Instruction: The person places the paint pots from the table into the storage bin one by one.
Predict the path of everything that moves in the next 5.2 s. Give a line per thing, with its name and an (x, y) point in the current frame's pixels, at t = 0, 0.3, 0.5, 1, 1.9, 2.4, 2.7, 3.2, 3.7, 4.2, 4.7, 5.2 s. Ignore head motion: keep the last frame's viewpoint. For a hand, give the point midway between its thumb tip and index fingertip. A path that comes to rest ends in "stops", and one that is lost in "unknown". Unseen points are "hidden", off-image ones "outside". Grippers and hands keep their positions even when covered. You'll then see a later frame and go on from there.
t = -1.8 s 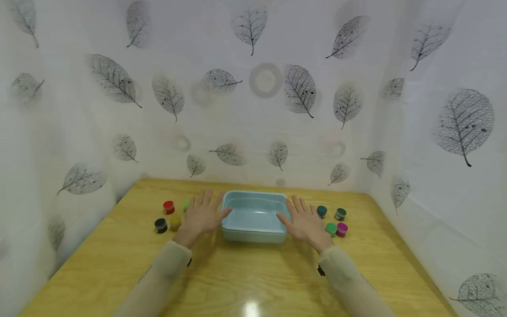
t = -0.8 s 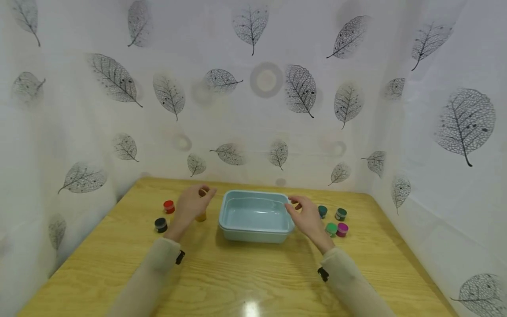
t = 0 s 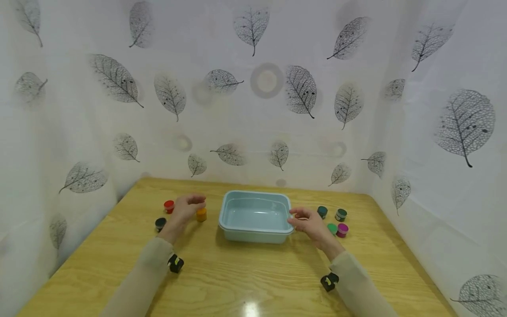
orange paint pot: (201, 214) (201, 214) (201, 214) (204, 215) (206, 214) (208, 205) (214, 199) (236, 201) (247, 205) (256, 207) (260, 208) (269, 209)
left hand: (203, 201) (203, 205) (204, 208) (206, 213) (208, 215) (211, 203) (216, 198) (238, 200) (251, 205) (259, 207) (263, 207) (271, 209)

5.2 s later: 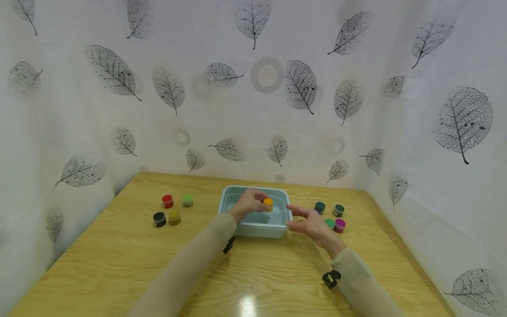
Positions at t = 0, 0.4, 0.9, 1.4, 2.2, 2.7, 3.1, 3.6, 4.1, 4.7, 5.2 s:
left hand: (270, 205) (276, 204) (275, 207) (274, 210) (273, 207) (272, 203) (273, 197) (263, 191) (252, 185) (234, 186) (213, 186)

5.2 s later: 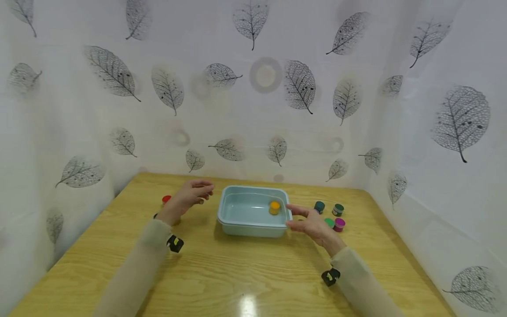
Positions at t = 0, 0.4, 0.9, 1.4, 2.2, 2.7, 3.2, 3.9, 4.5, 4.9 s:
light green paint pot: (188, 200) (188, 200) (188, 200) (188, 200) (191, 203) (190, 204) (193, 199) (206, 189) (217, 187) (227, 193)
left hand: (213, 187) (197, 186) (190, 187) (187, 193) (192, 200) (193, 203) (194, 196) (208, 187) (220, 187) (230, 193)

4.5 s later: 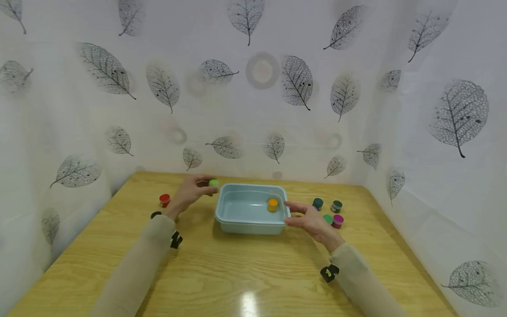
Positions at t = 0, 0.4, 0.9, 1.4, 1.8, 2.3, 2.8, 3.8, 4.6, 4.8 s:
light green paint pot: (214, 186) (225, 192) (238, 196) (250, 199) (255, 205) (263, 210) (265, 211) (269, 213) stops
left hand: (217, 185) (228, 191) (241, 196) (253, 200) (258, 205) (266, 209) (268, 212) stops

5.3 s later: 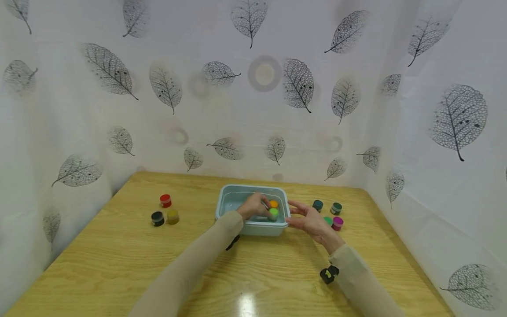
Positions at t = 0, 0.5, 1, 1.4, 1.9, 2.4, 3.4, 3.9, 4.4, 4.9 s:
left hand: (271, 214) (271, 210) (269, 205) (259, 199) (240, 191) (228, 192) (189, 204) (177, 213) (175, 217) (179, 210)

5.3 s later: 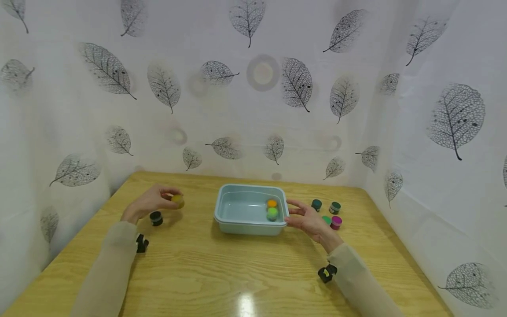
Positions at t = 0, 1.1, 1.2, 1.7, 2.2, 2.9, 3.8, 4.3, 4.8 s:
mustard yellow paint pot: (177, 201) (198, 193) (200, 192) (215, 189) (229, 190) (242, 193) (255, 201) (256, 201) (259, 202)
left hand: (181, 201) (200, 192) (202, 191) (216, 187) (231, 190) (244, 193) (257, 200) (259, 201) (262, 202)

